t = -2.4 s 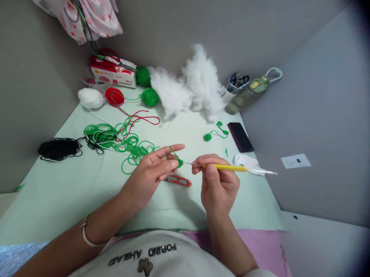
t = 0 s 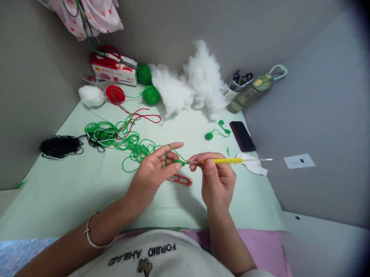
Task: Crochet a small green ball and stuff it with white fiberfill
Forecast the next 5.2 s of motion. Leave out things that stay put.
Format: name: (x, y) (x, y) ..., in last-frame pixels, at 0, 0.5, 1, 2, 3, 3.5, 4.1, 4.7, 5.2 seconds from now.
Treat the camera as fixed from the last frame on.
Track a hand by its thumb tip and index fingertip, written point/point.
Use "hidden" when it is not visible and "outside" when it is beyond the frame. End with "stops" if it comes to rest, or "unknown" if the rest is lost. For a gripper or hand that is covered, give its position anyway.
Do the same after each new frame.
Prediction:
yellow-handled crochet hook: (227, 161) (232, 163) (195, 201) (224, 161) (227, 169) (230, 165) (224, 185) (221, 173) (222, 164)
right hand: (207, 160)/(197, 161) (210, 162)/(199, 164) (187, 174)/(177, 168) (202, 158)/(194, 158) (204, 163)/(195, 162) (206, 161)/(197, 161) (196, 171)/(187, 165) (195, 164)/(188, 160) (201, 159)/(193, 158)

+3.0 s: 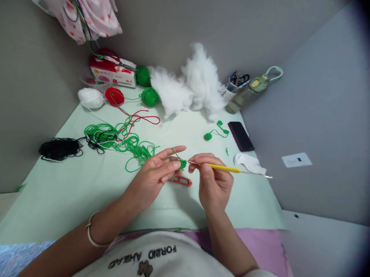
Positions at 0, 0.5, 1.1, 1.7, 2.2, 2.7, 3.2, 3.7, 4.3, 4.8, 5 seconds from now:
yellow-handled crochet hook: (225, 168) (228, 165) (223, 184) (220, 173) (221, 164) (222, 186) (221, 173) (221, 167) (234, 171) (225, 183) (221, 166)
right hand: (203, 163)/(194, 163) (205, 162)/(196, 161) (195, 171)/(186, 165) (194, 164)/(187, 160) (200, 159)/(192, 159) (193, 173)/(184, 167) (195, 166)/(188, 162) (200, 161)/(192, 160) (208, 168)/(198, 167) (199, 170)/(189, 165) (199, 162)/(191, 162)

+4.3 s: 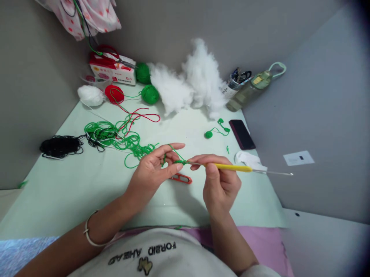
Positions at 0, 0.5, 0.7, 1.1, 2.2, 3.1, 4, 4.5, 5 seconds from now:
yellow-handled crochet hook: (234, 168) (225, 180) (221, 163) (232, 163) (222, 167) (228, 170) (218, 179) (220, 164) (227, 163)
left hand: (183, 164)/(183, 147) (182, 157)/(185, 148) (184, 160)/(185, 146) (181, 156)/(185, 145) (186, 161)/(187, 146) (182, 163)/(183, 148) (182, 157)/(186, 149) (186, 160)/(186, 143) (185, 159)/(186, 145)
right hand: (207, 165)/(197, 164) (198, 167)/(188, 162) (199, 159)/(191, 159) (208, 159)/(198, 156) (198, 160)/(189, 159) (201, 165)/(191, 162) (196, 164)/(187, 159) (196, 160)/(189, 158) (206, 159)/(198, 158)

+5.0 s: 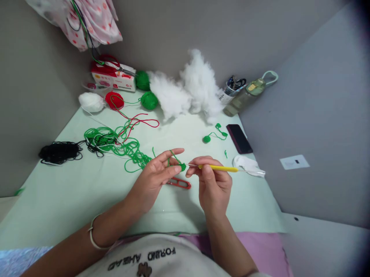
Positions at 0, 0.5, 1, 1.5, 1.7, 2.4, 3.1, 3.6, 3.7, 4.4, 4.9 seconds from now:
yellow-handled crochet hook: (224, 168) (224, 171) (211, 189) (219, 178) (198, 195) (222, 164) (223, 161) (218, 185) (226, 171) (203, 205) (221, 170)
left hand: (184, 165)/(185, 151) (185, 166)/(185, 152) (185, 165)/(183, 153) (186, 166)/(183, 150) (188, 167)/(186, 152) (181, 164)/(187, 152) (183, 169)/(184, 152) (184, 169)/(181, 149) (184, 168)/(181, 149) (181, 173)/(180, 151) (186, 166)/(187, 150)
right hand: (204, 165)/(197, 164) (202, 166)/(193, 165) (191, 172)/(185, 165) (195, 169)/(186, 167) (188, 172)/(182, 165) (206, 161)/(198, 162) (208, 161)/(199, 164) (194, 171)/(188, 168) (203, 166)/(195, 165) (188, 179)/(179, 173) (198, 164)/(190, 163)

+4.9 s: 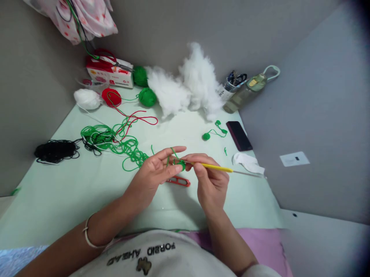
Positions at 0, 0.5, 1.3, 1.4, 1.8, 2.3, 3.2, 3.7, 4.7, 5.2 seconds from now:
yellow-handled crochet hook: (220, 168) (219, 160) (221, 157) (221, 157) (220, 183) (220, 166) (222, 166) (222, 162) (220, 174) (224, 174)
left hand: (184, 165)/(186, 148) (181, 162)/(185, 148) (179, 165)/(182, 152) (179, 165)/(182, 151) (177, 167)/(179, 153) (182, 165)/(186, 151) (180, 163)/(186, 147) (180, 164)/(186, 153) (184, 165)/(184, 151) (180, 162)/(179, 151)
right hand: (196, 162)/(188, 161) (201, 159)/(192, 159) (206, 156)/(195, 160) (205, 156)/(195, 159) (193, 173)/(183, 170) (201, 162)/(192, 162) (201, 161)/(194, 160) (206, 159)/(197, 159) (195, 167)/(186, 167) (202, 166)/(193, 165)

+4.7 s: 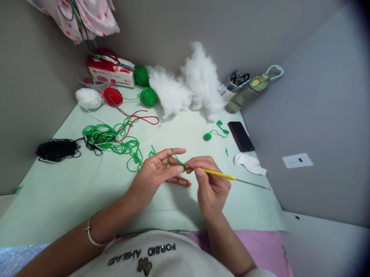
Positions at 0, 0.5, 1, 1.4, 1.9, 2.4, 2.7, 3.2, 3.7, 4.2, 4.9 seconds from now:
yellow-handled crochet hook: (222, 175) (226, 175) (227, 179) (225, 173) (226, 177) (225, 174) (226, 164) (205, 204) (222, 171) (218, 170) (194, 202)
left hand: (186, 166)/(185, 151) (181, 162)/(181, 151) (182, 161)/(182, 151) (182, 162)/(181, 148) (187, 166)/(182, 147) (186, 166)/(179, 144) (184, 168)/(177, 141) (186, 168)/(177, 140) (186, 165)/(184, 145) (187, 165)/(189, 151) (185, 167)/(184, 149)
right hand: (196, 167)/(188, 168) (203, 166)/(194, 166) (203, 170)/(195, 167) (203, 166)/(195, 165) (202, 168)/(192, 167) (203, 165)/(195, 164) (208, 162)/(198, 165) (189, 176)/(179, 171) (195, 165)/(187, 162) (197, 163)/(190, 162) (186, 176)/(179, 171)

